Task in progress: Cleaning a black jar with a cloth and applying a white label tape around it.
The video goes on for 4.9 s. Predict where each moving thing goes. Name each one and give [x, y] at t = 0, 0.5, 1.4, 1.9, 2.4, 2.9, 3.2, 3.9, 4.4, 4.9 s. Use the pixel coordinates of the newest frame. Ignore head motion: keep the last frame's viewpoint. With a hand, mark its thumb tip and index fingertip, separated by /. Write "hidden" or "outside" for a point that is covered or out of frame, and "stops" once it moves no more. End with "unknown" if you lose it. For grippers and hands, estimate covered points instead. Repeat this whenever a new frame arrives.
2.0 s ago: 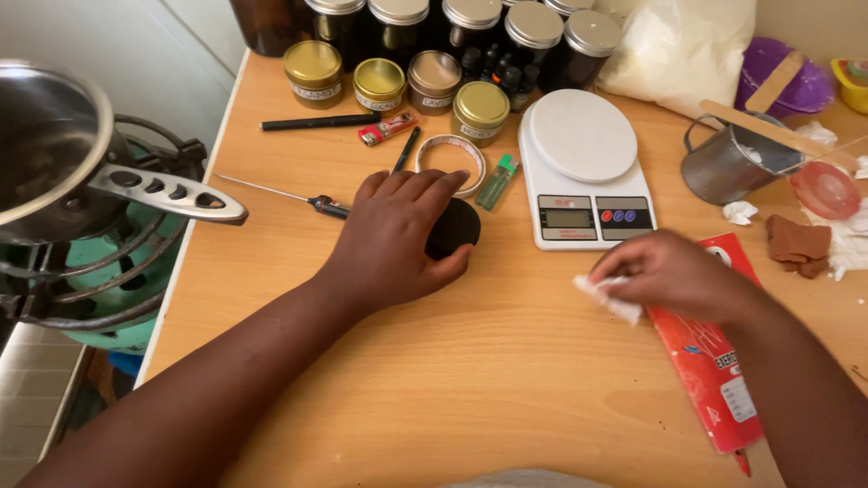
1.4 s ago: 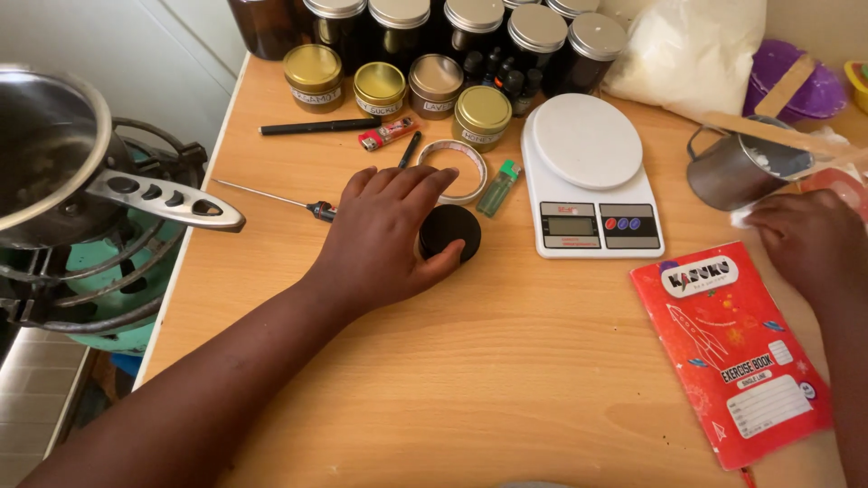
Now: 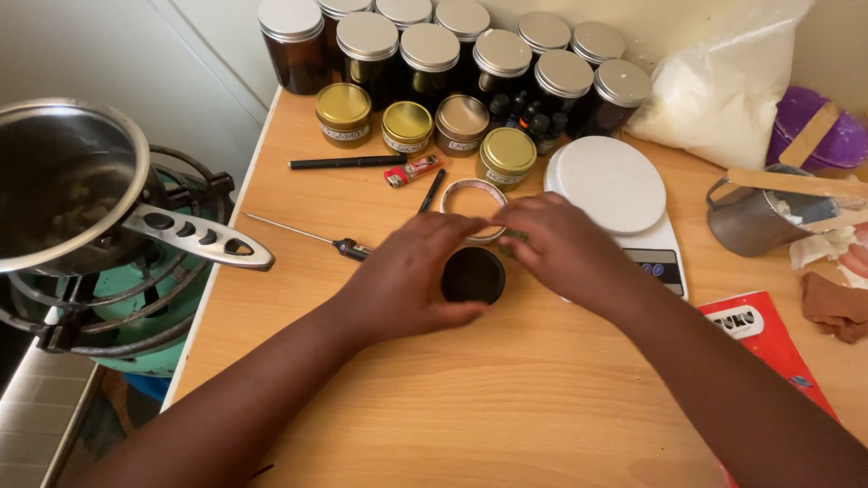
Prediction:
small round black jar: [473, 277] [487, 279] [496, 240] stops
roll of white tape: [473, 209] [523, 180] [548, 340] [533, 328] [518, 321] [508, 314] [506, 301] [514, 296] [518, 298] [525, 282]
left hand: [482, 307]/[485, 225] [484, 288]/[476, 247] [537, 355]/[525, 340] [506, 346]/[507, 355] [501, 342]/[512, 345] [503, 343]/[524, 310] [498, 335]/[516, 311] [503, 337]/[512, 337] [506, 338]/[518, 334] [478, 291]/[493, 286]
right hand: [508, 241]/[499, 235] [557, 188]/[539, 182] [548, 321]/[542, 342] [554, 323]/[527, 321] [529, 328]/[507, 312] [543, 296]/[512, 289] [547, 288]/[509, 272] [518, 295]/[520, 252] [509, 300]/[508, 285] [533, 273]/[511, 267]

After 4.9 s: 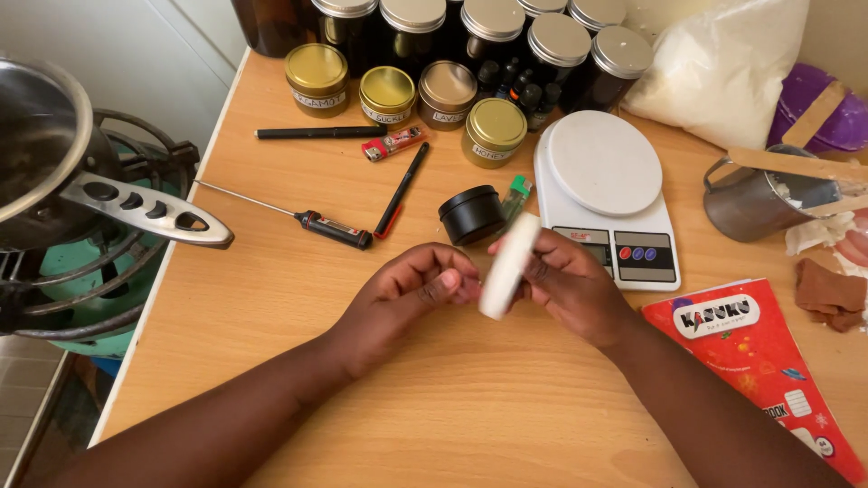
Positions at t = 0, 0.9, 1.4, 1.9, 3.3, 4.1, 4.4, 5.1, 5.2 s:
roll of white tape: [509, 266] [490, 284] [501, 274] [516, 288] [496, 295] [455, 279] [449, 284] [442, 279] [442, 279]
left hand: [456, 275]/[474, 270] [488, 344]/[474, 290] [491, 331]/[487, 295] [490, 328]/[495, 318] [484, 336]/[498, 313] [479, 324]/[446, 337] [472, 335]/[453, 341] [466, 318]/[435, 331] [462, 322]/[434, 333]
right hand: [518, 256]/[495, 250] [504, 260]/[477, 250] [516, 248]/[495, 222] [512, 252]/[505, 225] [507, 265]/[492, 249] [500, 285]/[499, 278] [498, 288]/[501, 293] [499, 299]/[501, 279] [489, 295]/[491, 284]

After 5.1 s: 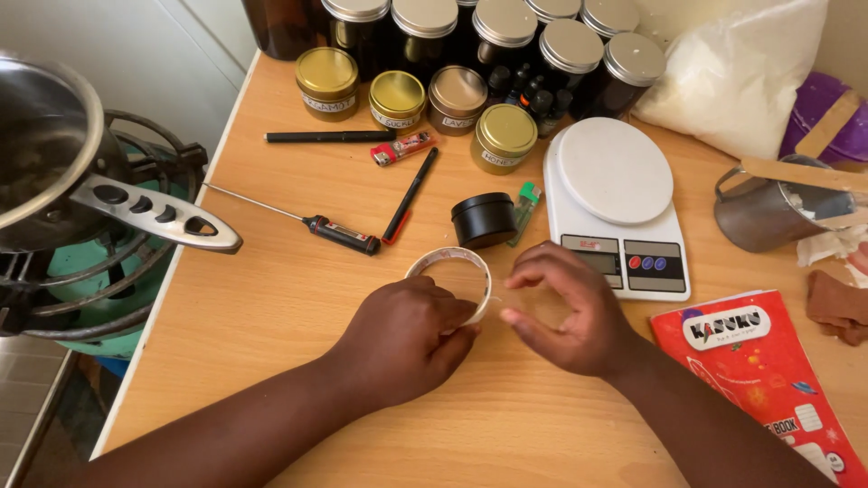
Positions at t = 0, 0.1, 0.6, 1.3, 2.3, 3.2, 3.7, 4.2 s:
left hand: [474, 327]/[442, 339] [469, 330]/[441, 341] [469, 306]/[464, 306] [469, 300]/[468, 294] [474, 292]/[481, 279] [470, 292]/[476, 281] [474, 305]/[470, 294] [477, 306]/[472, 292]
right hand: [507, 308]/[509, 287] [497, 304]/[499, 293] [494, 289]/[491, 298] [499, 306]/[505, 311] [515, 293]/[519, 292] [549, 254]/[526, 255] [494, 303]/[492, 296] [485, 305]/[485, 302]

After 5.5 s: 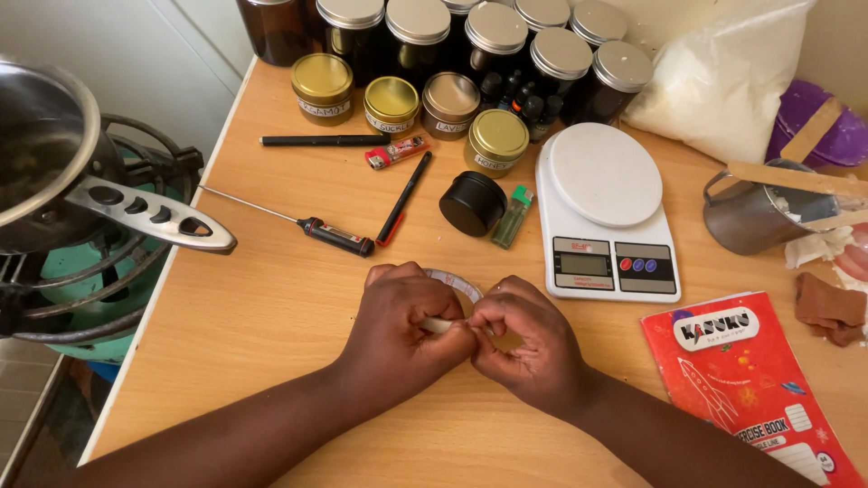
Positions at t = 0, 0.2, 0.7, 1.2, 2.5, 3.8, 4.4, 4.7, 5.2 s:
roll of white tape: [449, 298] [447, 301] [453, 294] [451, 296] [466, 303] [448, 265] [455, 272] stops
small scrap of tape: hidden hidden hidden hidden hidden [461, 343] [476, 330] stops
left hand: [461, 330]/[446, 340] [461, 331]/[442, 342] [460, 320]/[455, 326] [467, 311]/[460, 327] [462, 295]/[456, 323] [436, 259]/[449, 282] [439, 264]/[457, 280] [438, 266]/[459, 280] [465, 311]/[483, 283]
right hand: [468, 326]/[479, 331] [469, 328]/[477, 331] [479, 316]/[481, 313] [478, 316]/[481, 316] [487, 322]/[485, 322] [468, 348]/[468, 342] [477, 336]/[479, 332] [486, 329]/[506, 307] [502, 288]/[500, 270]

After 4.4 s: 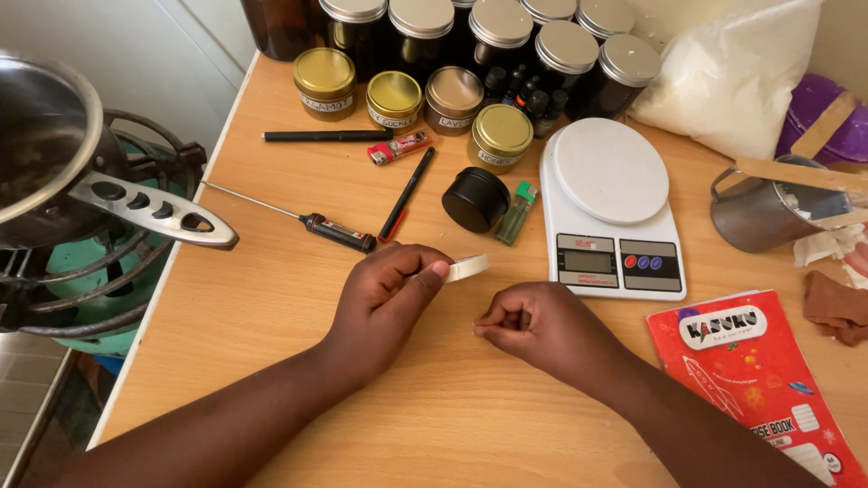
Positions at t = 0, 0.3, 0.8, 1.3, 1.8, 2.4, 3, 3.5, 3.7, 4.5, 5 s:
roll of white tape: [457, 270] [459, 267] [460, 268] [457, 267] [464, 278] [462, 272] [437, 276] [436, 270] [431, 263] [437, 250] [423, 242]
left hand: [441, 261]/[459, 278] [440, 264]/[461, 278] [467, 309]/[486, 281] [466, 313]/[487, 288] [467, 310]/[488, 294] [465, 297]/[475, 284] [448, 282]/[453, 286] [450, 280]/[451, 279] [449, 273]/[450, 271] [457, 295]/[454, 289] [447, 276]/[444, 272]
right hand: [480, 334]/[481, 330] [489, 328]/[509, 305] [504, 286]/[503, 268] [490, 303]/[494, 305] [501, 292]/[503, 295] [525, 279]/[517, 277] [549, 266]/[543, 269] [552, 279]/[547, 281] [552, 283]/[549, 287] [522, 267]/[520, 230] [541, 268]/[543, 272]

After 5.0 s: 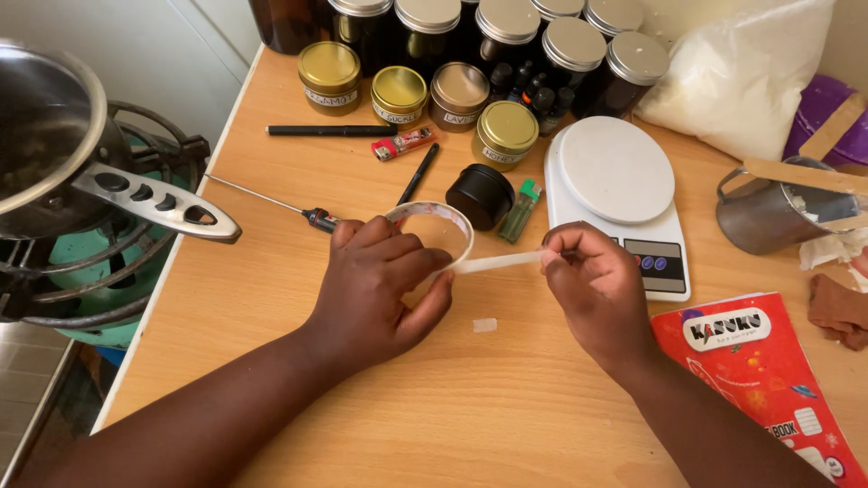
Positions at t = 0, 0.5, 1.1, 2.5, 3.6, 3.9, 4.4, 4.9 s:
roll of white tape: [427, 239] [425, 230] [433, 237] [443, 271] [458, 299] [457, 299] [458, 295] [466, 306]
left hand: [451, 272]/[447, 268] [444, 263]/[447, 263] [449, 284]/[462, 274] [471, 304]/[449, 318] [469, 319]/[477, 327] [475, 322]/[464, 336] [466, 320]/[456, 343] [463, 319]/[474, 328]
right hand: [545, 267]/[547, 271] [554, 312]/[558, 317] [654, 240]/[628, 229] [480, 305]/[483, 302] [486, 320]/[486, 311] [482, 320]/[487, 312] [485, 322]/[486, 319] [485, 340]/[492, 351]

